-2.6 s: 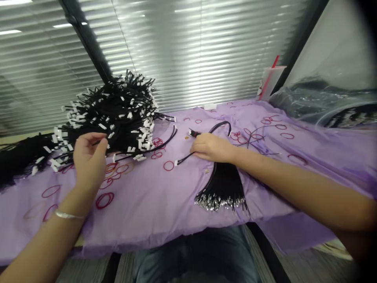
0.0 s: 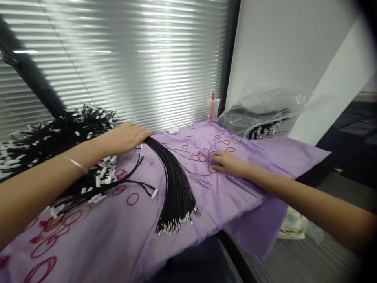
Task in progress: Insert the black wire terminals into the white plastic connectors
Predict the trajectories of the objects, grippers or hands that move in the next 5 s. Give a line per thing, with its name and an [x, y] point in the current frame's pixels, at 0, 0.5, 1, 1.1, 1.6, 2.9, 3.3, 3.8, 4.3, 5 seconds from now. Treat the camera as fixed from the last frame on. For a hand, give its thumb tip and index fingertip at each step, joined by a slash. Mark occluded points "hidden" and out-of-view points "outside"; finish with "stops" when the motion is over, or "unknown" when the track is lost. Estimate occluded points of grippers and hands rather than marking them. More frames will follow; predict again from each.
red-banded bundle of black wires: [174, 175] [131, 144] [97, 218] hidden [179, 225] [169, 221] [175, 188] [175, 206] stops
black wire harness with white connectors: [121, 183] [121, 183] [121, 183] [121, 183] [121, 183] [121, 183] [121, 183] [121, 183] [115, 186] outside
left hand: [139, 135]/[151, 130] [100, 94]/[122, 99] [11, 133]/[57, 107] outside/[36, 115] [124, 145]/[128, 138] [118, 269]/[125, 262] [152, 217]/[150, 217] [88, 195]/[86, 189] [60, 208]/[55, 211] outside
right hand: [211, 167]/[209, 165] [139, 139]/[139, 125] unknown

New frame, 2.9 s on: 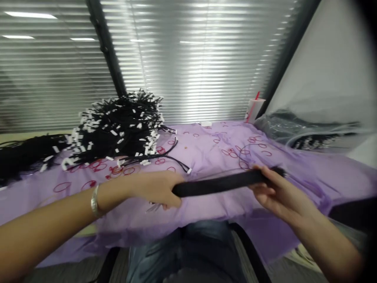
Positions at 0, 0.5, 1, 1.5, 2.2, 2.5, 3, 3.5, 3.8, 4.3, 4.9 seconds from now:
red-banded bundle of black wires: [218, 185] [220, 166] [218, 179] stops
black wire harness with white connectors: [162, 156] [162, 156] [162, 156] [157, 157] [110, 87] [180, 140] [196, 146] [190, 154] [190, 155] stops
left hand: [177, 204]/[180, 202] [199, 181]/[194, 182] [147, 155]/[144, 151] [128, 159]/[124, 161] [109, 105]/[96, 101] [171, 151]/[169, 153] [181, 169]/[184, 167] [183, 172]/[185, 172] [183, 173]/[186, 173] stops

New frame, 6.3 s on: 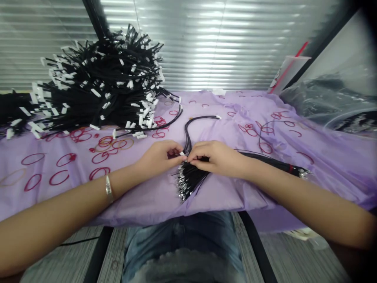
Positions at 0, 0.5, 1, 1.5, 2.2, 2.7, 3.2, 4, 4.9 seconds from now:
black wire harness with white connectors: [187, 130] [198, 129] [199, 130] [198, 131] [198, 132] [197, 126] [200, 124] [204, 125] [204, 128]
left hand: [187, 158]/[184, 158] [188, 149]/[190, 149] [189, 152]/[190, 150] [190, 155]/[192, 154] [193, 158]/[194, 156] [185, 142]/[185, 142] [187, 146]/[185, 144] [187, 148]/[188, 146] [188, 151]/[190, 150]
right hand: [194, 163]/[190, 166] [198, 150]/[197, 153] [200, 153]/[200, 156] [201, 153]/[201, 157] [195, 155]/[195, 159] [193, 166]/[192, 170] [195, 151]/[193, 153] [198, 150]/[199, 155] [199, 152]/[200, 157]

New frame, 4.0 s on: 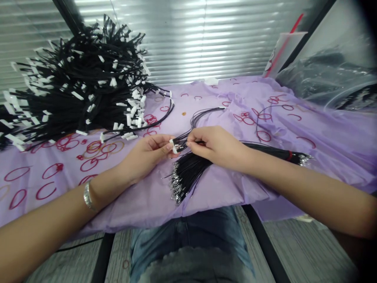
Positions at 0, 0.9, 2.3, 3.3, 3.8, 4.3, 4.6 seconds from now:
left hand: [177, 145]/[179, 143] [180, 149]/[182, 147] [182, 150]/[183, 145] [183, 150]/[184, 145] [183, 151]/[185, 148] [183, 149]/[183, 146] [181, 148]/[183, 145]
right hand: [190, 146]/[191, 151] [191, 149]/[193, 154] [188, 150]/[189, 154] [183, 147]/[188, 155] [184, 147]/[189, 154] [181, 150]/[183, 155] [183, 150]/[185, 153]

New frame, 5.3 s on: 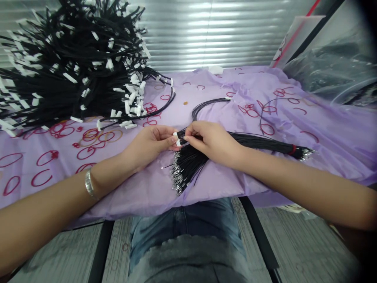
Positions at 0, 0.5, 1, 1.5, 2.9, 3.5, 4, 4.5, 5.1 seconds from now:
black wire harness with white connectors: [195, 112] [195, 113] [194, 105] [193, 99] [195, 103] [194, 104] [192, 99] [197, 107] [198, 109]
left hand: [184, 139]/[185, 135] [182, 139]/[184, 136] [181, 133]/[180, 132] [178, 132]/[178, 131] [182, 133]/[179, 133] [181, 133]/[177, 131] [177, 130]/[179, 116] [179, 124]/[181, 127] [178, 136]/[180, 140]
right hand: [187, 137]/[188, 140] [183, 139]/[184, 142] [190, 132]/[189, 127] [185, 153]/[185, 154] [188, 134]/[190, 139] [184, 137]/[185, 140] [186, 149]/[185, 151] [185, 139]/[185, 143] [190, 136]/[190, 141]

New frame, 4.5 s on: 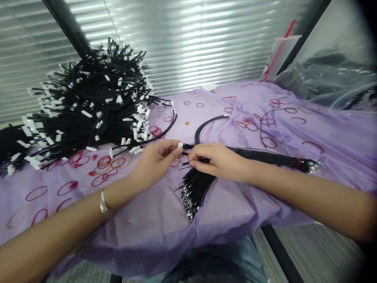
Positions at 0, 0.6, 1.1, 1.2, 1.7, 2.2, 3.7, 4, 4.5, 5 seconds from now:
black wire harness with white connectors: [198, 134] [200, 135] [201, 137] [201, 137] [201, 138] [200, 139] [200, 130] [201, 139] stops
left hand: [184, 151]/[186, 152] [184, 161]/[186, 165] [186, 164]/[187, 167] [186, 164]/[188, 168] [187, 165]/[189, 170] [188, 165]/[190, 171] [184, 160]/[183, 160] [178, 157]/[177, 155] [180, 158]/[180, 156] [184, 165]/[185, 161]
right hand: [191, 164]/[191, 167] [194, 161]/[196, 165] [195, 162]/[196, 165] [195, 162]/[196, 165] [195, 163]/[196, 167] [193, 162]/[195, 167] [194, 156]/[187, 151] [193, 173]/[188, 169] [193, 172]/[190, 174] [191, 164]/[193, 169]

